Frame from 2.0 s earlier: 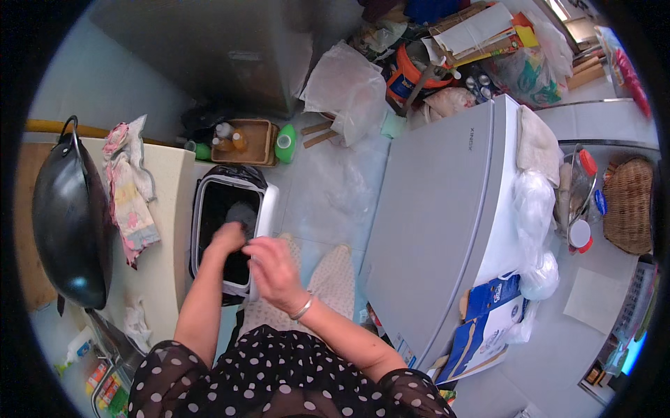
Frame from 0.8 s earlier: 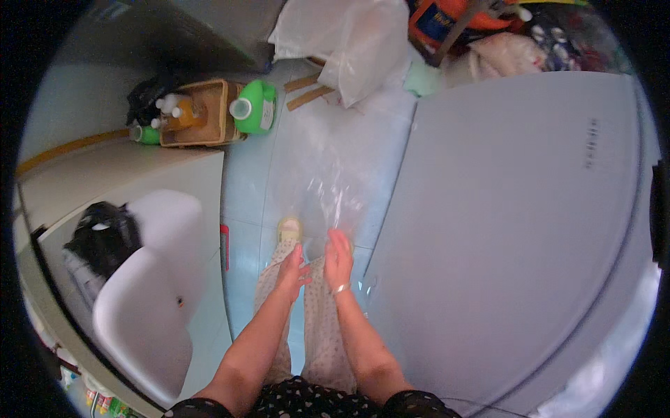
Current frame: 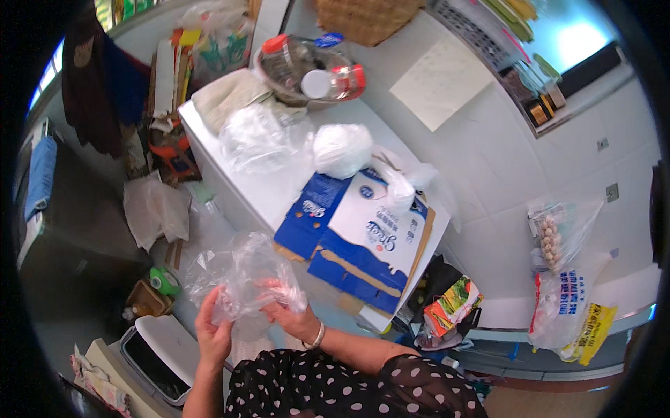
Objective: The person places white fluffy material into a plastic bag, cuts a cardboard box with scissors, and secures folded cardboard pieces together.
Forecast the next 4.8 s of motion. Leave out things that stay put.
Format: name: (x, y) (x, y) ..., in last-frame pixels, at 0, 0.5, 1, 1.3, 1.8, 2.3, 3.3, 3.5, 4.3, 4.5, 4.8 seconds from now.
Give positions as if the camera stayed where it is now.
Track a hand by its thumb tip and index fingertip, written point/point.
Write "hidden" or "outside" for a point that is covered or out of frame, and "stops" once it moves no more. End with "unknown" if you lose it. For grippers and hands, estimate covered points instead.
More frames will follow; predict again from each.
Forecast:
clear plastic bag: (246, 277) (391, 283) (358, 244) (361, 241) (377, 222) (346, 229) (367, 239) stops
white fluffy bundle: (342, 149) (342, 149) (342, 149) (342, 149) (342, 149) (348, 138) (383, 195) (364, 204) (370, 191) (385, 175) (381, 160)
left hand: (232, 315)/(218, 287) (335, 274)/(333, 269) (293, 220)/(300, 218) (305, 230)/(306, 230) (341, 179)/(338, 146) (345, 148)/(326, 115) (364, 222)/(384, 182) (357, 207)/(394, 168) (379, 195)/(379, 148) (376, 185)/(380, 143) (369, 170)/(378, 133)
right hand: (264, 305)/(260, 280) (436, 278)/(427, 277) (390, 292)/(399, 271) (436, 281)/(434, 273) (362, 241)/(364, 225) (325, 250)/(319, 235) (379, 215)/(383, 205) (359, 228)/(371, 206) (355, 213)/(374, 194) (351, 211)/(364, 197) (365, 208)/(370, 199)

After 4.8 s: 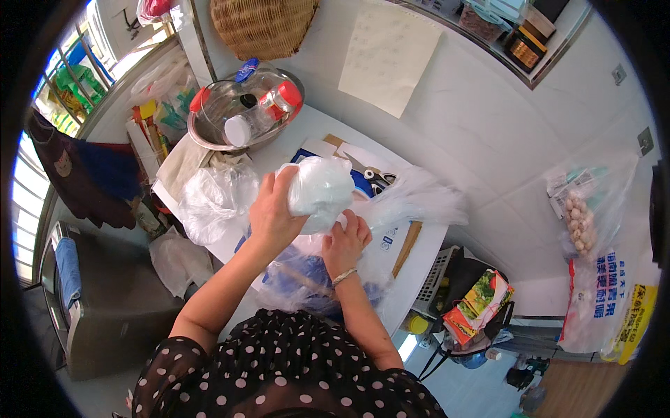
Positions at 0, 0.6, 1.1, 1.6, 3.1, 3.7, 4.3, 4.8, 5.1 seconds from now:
clear plastic bag: (309, 280) (309, 280) (309, 280) (309, 280) (340, 304) (340, 303) (318, 302) (230, 260) (206, 238)
white fluffy bundle: (319, 191) (289, 247) (324, 234) (402, 223) (310, 243) (317, 249) (326, 238) (229, 201) (203, 199)
white bundle in clear bag: (218, 202) (218, 202) (218, 202) (218, 202) (218, 202) (218, 202) (198, 201) hidden hidden
left hand: (303, 210)/(295, 170) (287, 227)/(297, 204) (303, 207)/(324, 195) (355, 249)/(353, 174) (283, 260)/(288, 241) (279, 286)/(282, 243) (163, 215)/(164, 213) (169, 212)/(174, 211) (139, 195)/(145, 184)
right hand: (331, 236)/(333, 227) (306, 285)/(315, 225) (386, 190)/(364, 176) (383, 141)/(352, 128) (348, 239)/(360, 219) (320, 261)/(343, 241) (310, 231)/(313, 210) (228, 226)/(233, 205) (210, 205)/(216, 179)

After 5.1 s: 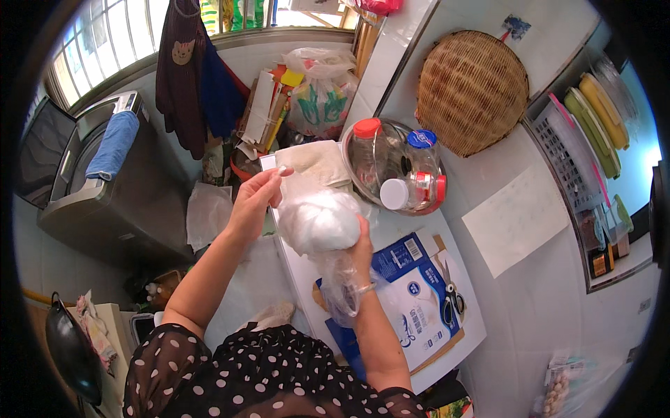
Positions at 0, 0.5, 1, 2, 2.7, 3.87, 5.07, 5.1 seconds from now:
clear plastic bag: (345, 284) (365, 265) (365, 265) (365, 265) (365, 265) (367, 303) (430, 294) (434, 296)
white fluffy bundle: (322, 222) (321, 196) (321, 190) (329, 203) (334, 199) (404, 259) (373, 318) (378, 325)
left hand: (279, 178)/(291, 173) (323, 242)/(344, 193) (320, 212)/(329, 171) (309, 205)/(330, 196) (322, 205)/(343, 191) (303, 190)/(308, 179) (386, 307)/(416, 271) (381, 324)/(419, 280)
right hand: (329, 234)/(347, 216) (333, 230)/(348, 199) (373, 268)/(377, 256) (342, 266)/(353, 248) (372, 258)/(374, 245) (389, 265)/(393, 251) (470, 277)/(463, 271) (470, 271)/(463, 266)

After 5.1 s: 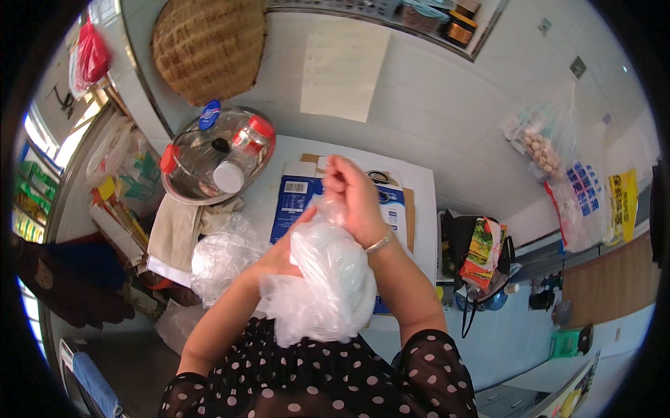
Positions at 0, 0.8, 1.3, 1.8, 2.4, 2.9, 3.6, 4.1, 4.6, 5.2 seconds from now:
clear plastic bag: (331, 214) (325, 211) (341, 227) (332, 214) (362, 189) (321, 201) (337, 245) (330, 281) (346, 300) (359, 266)
white fluffy bundle: (325, 280) (234, 253) (245, 248) (340, 270) (330, 210) (304, 189) (323, 245) (314, 286) (330, 310) (300, 292)
left hand: (321, 280)/(314, 211) (239, 236)/(246, 209) (234, 240)/(232, 213) (349, 255)/(366, 244) (320, 209)/(289, 185) (284, 181)/(296, 174) (309, 256)/(292, 215) (308, 268)/(306, 251) (323, 293)/(338, 271) (259, 278)/(258, 268)
right hand: (340, 160)/(329, 164) (388, 219)/(381, 204) (393, 208)/(389, 214) (380, 208)/(364, 212) (335, 269)/(330, 240) (326, 271)/(331, 251) (354, 287)/(348, 270) (361, 343)/(337, 307) (376, 370)/(353, 355) (473, 280)/(469, 262)

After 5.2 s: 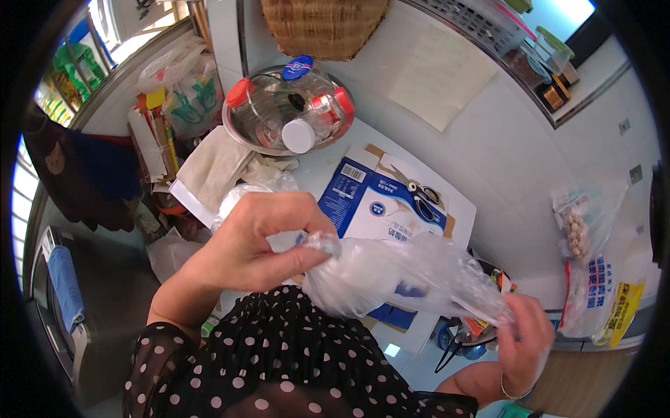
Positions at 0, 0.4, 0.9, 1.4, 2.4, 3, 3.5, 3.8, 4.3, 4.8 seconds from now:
clear plastic bag: (403, 274) (361, 307) (337, 266) (368, 250) (268, 250) (268, 226) (250, 233) (254, 224) (242, 216) (250, 222)
white fluffy bundle: (351, 280) (343, 274) (335, 269) (362, 249) (262, 257) (271, 234) (248, 239) (250, 228) (242, 221) (252, 226)
white bundle in clear bag: (251, 202) (251, 202) (251, 202) (240, 201) stops
left hand: (324, 253)/(325, 242) (337, 321)/(336, 314) (258, 263)/(255, 220) (205, 195)/(210, 194) (284, 241)/(287, 175) (262, 187)/(276, 207) (243, 219)/(252, 218) (246, 194)/(243, 187) (220, 209)/(221, 196) (219, 206)/(224, 205)
right hand: (496, 325)/(501, 308) (347, 317)/(354, 277) (332, 264)/(345, 263) (369, 245)/(372, 233) (279, 235)/(275, 221) (277, 201)/(276, 182) (260, 197)/(254, 187) (266, 190)/(268, 193) (281, 179)/(278, 184) (290, 182)/(291, 185)

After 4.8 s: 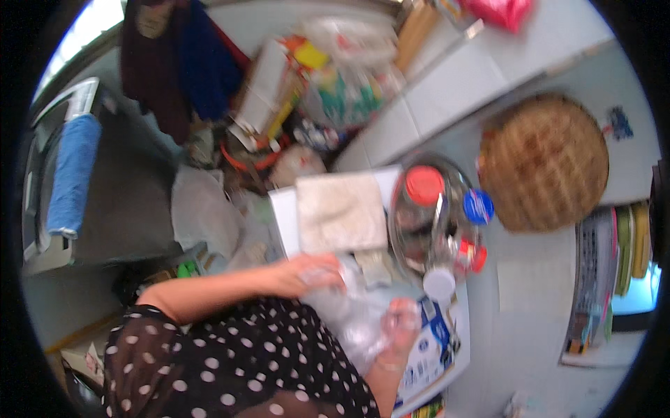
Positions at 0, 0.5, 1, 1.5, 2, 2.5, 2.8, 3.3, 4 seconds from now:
clear plastic bag: (356, 329) (357, 322) (361, 313) (355, 335) (360, 337) (354, 335) (353, 336) (384, 355) hidden
white fluffy bundle: (358, 336) (358, 340) (358, 344) (358, 348) (359, 347) (353, 347) (355, 349) (368, 353) hidden
white bundle in clear bag: (338, 278) (338, 278) (338, 278) (338, 278) (338, 278) (338, 278) (338, 278) (331, 284) (323, 288)
left hand: (334, 286)/(338, 286) (357, 305)/(367, 292) (365, 293)/(348, 295) (335, 302)/(342, 298) (336, 287)/(345, 286) (340, 286)/(346, 281) (306, 291)/(314, 283) (305, 296)/(322, 251) (299, 297)/(299, 274)
right hand: (399, 305)/(397, 306) (382, 311)/(378, 295) (391, 317)/(387, 308) (365, 303)/(363, 292) (350, 291)/(347, 278) (353, 287)/(352, 280) (357, 298)/(359, 292) (419, 345)/(432, 317) (351, 310)/(352, 299)

